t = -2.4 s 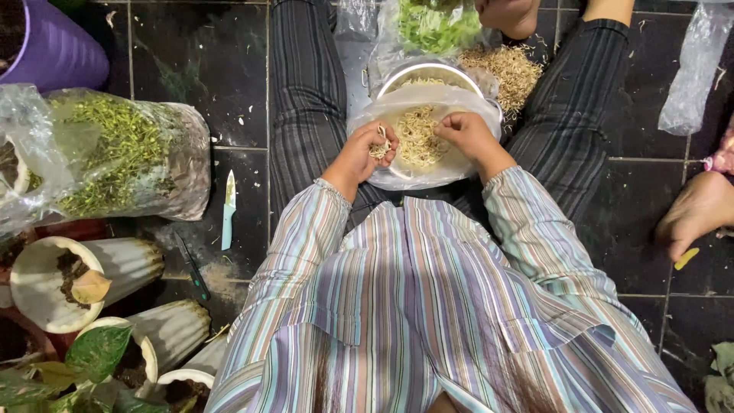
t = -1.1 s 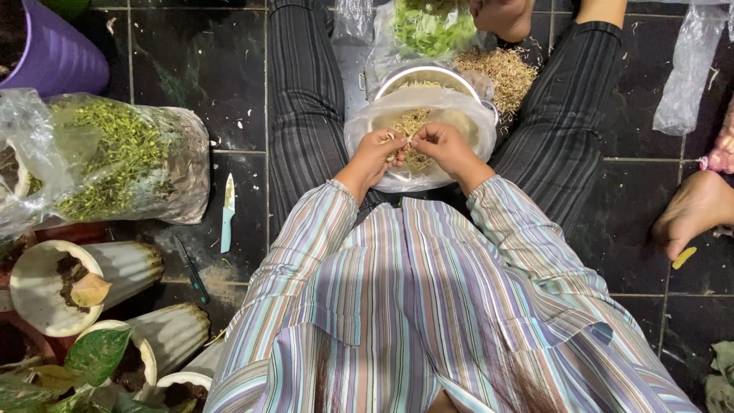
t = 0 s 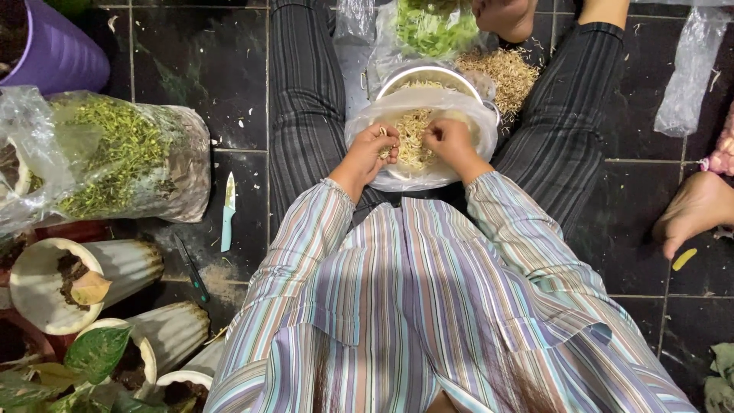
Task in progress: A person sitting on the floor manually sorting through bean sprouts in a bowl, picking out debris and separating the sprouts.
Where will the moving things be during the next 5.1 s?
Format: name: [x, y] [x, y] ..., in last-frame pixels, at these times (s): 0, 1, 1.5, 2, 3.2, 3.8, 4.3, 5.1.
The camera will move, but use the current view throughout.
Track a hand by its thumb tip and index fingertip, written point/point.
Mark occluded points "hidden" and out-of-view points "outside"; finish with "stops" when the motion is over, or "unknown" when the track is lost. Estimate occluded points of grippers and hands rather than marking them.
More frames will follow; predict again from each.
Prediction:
left hand: [396, 139]/[396, 133] [394, 141]/[395, 135] [409, 145]/[406, 141] [408, 151]/[408, 148] [407, 146]/[408, 141] [405, 141]/[402, 138] [405, 143]/[404, 140] [397, 135]/[401, 135]
right hand: [425, 137]/[427, 133] [436, 141]/[440, 135] [413, 150]/[415, 146] [410, 144]/[412, 144] [421, 137]/[421, 135] [408, 146]/[409, 143] [409, 138]/[411, 138] [419, 135]/[419, 130]

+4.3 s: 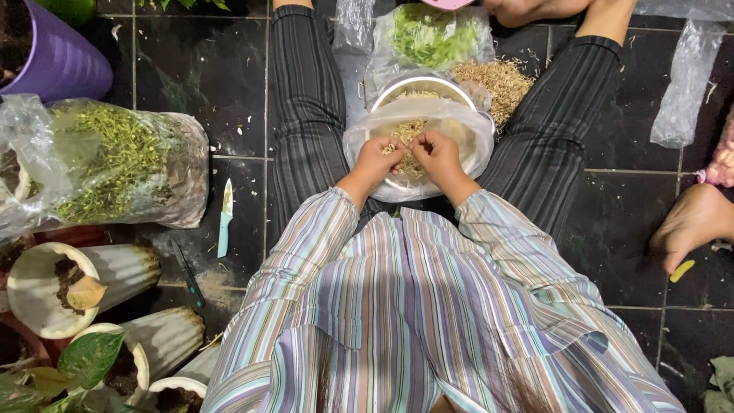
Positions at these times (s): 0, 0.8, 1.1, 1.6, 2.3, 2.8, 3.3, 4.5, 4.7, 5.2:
left hand: [406, 152]/[405, 148] [398, 143]/[401, 144] [405, 150]/[402, 147] [408, 157]/[407, 153] [392, 139]/[394, 143] [404, 151]/[404, 146] [403, 143]/[401, 145] stops
right hand: [410, 147]/[411, 146] [420, 144]/[420, 139] [408, 153]/[408, 146] [412, 146]/[413, 147] [410, 165]/[416, 155] [416, 145]/[418, 145] [410, 154]/[411, 148] [416, 149]/[417, 144] [419, 146]/[422, 141] [419, 157]/[422, 154]

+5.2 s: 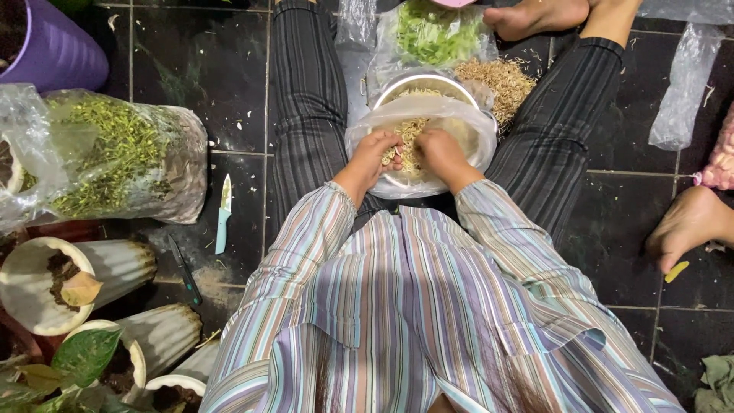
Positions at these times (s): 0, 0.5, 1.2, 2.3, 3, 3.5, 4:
left hand: [397, 135]/[398, 139] [408, 142]/[405, 147] [408, 148]/[404, 153] [399, 144]/[401, 143] [405, 147]/[404, 145] stops
right hand: [418, 152]/[422, 150] [412, 136]/[416, 133] [409, 140]/[411, 140] [424, 145]/[428, 140] [407, 145]/[409, 138] [406, 144]/[406, 141] [417, 135]/[417, 136]

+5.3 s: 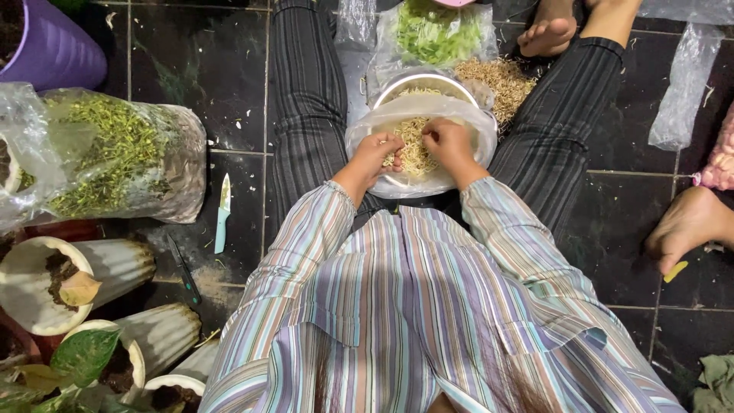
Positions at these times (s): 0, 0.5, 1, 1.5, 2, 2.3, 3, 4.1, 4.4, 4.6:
right hand: [424, 137]/[425, 132] [443, 134]/[445, 132] [429, 145]/[430, 140] [428, 139]/[430, 131] [413, 152]/[413, 146] [412, 149]/[412, 145] [421, 135]/[423, 132] [415, 136]/[417, 135] [414, 136]/[417, 138] [409, 143]/[411, 140]

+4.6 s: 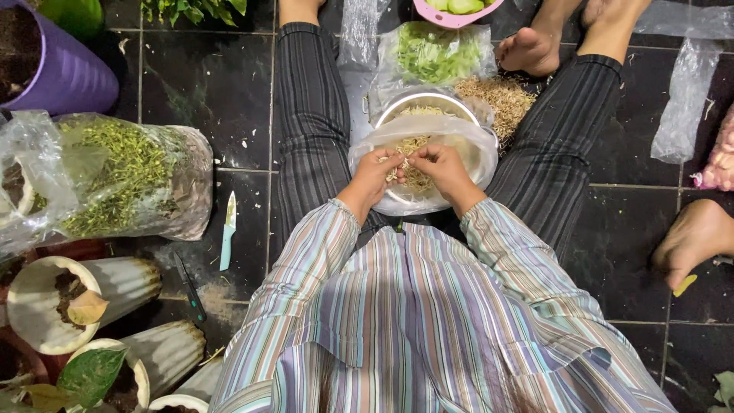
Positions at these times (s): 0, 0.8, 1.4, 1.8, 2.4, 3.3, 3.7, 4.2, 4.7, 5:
right hand: [407, 163]/[409, 159] [433, 158]/[433, 153] [433, 159]/[435, 152] [427, 159]/[430, 155] [420, 164]/[416, 157] [428, 154]/[426, 152] [423, 168]/[427, 164] [411, 161]/[413, 157] [411, 160]/[412, 157] [421, 154]/[423, 154]

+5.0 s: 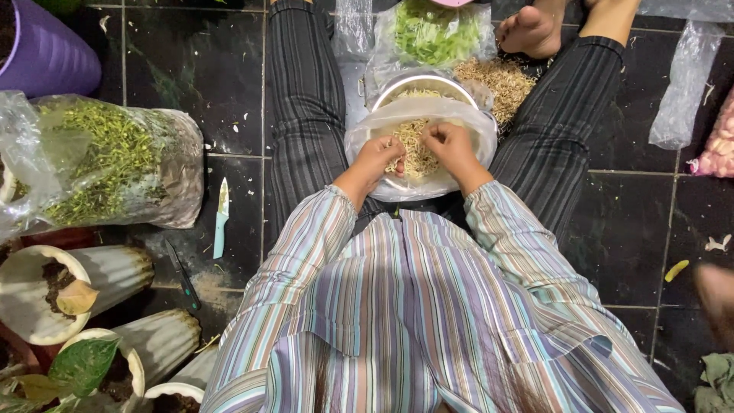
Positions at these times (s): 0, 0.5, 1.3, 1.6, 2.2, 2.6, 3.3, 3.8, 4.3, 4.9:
right hand: [420, 140]/[422, 141] [427, 147]/[430, 146] [413, 157]/[414, 155] [413, 158]/[414, 156] [413, 151]/[413, 152] [412, 152]/[415, 152] [429, 140]/[429, 139] [424, 147]/[422, 146] [414, 155]/[414, 152] [408, 153]/[409, 148]

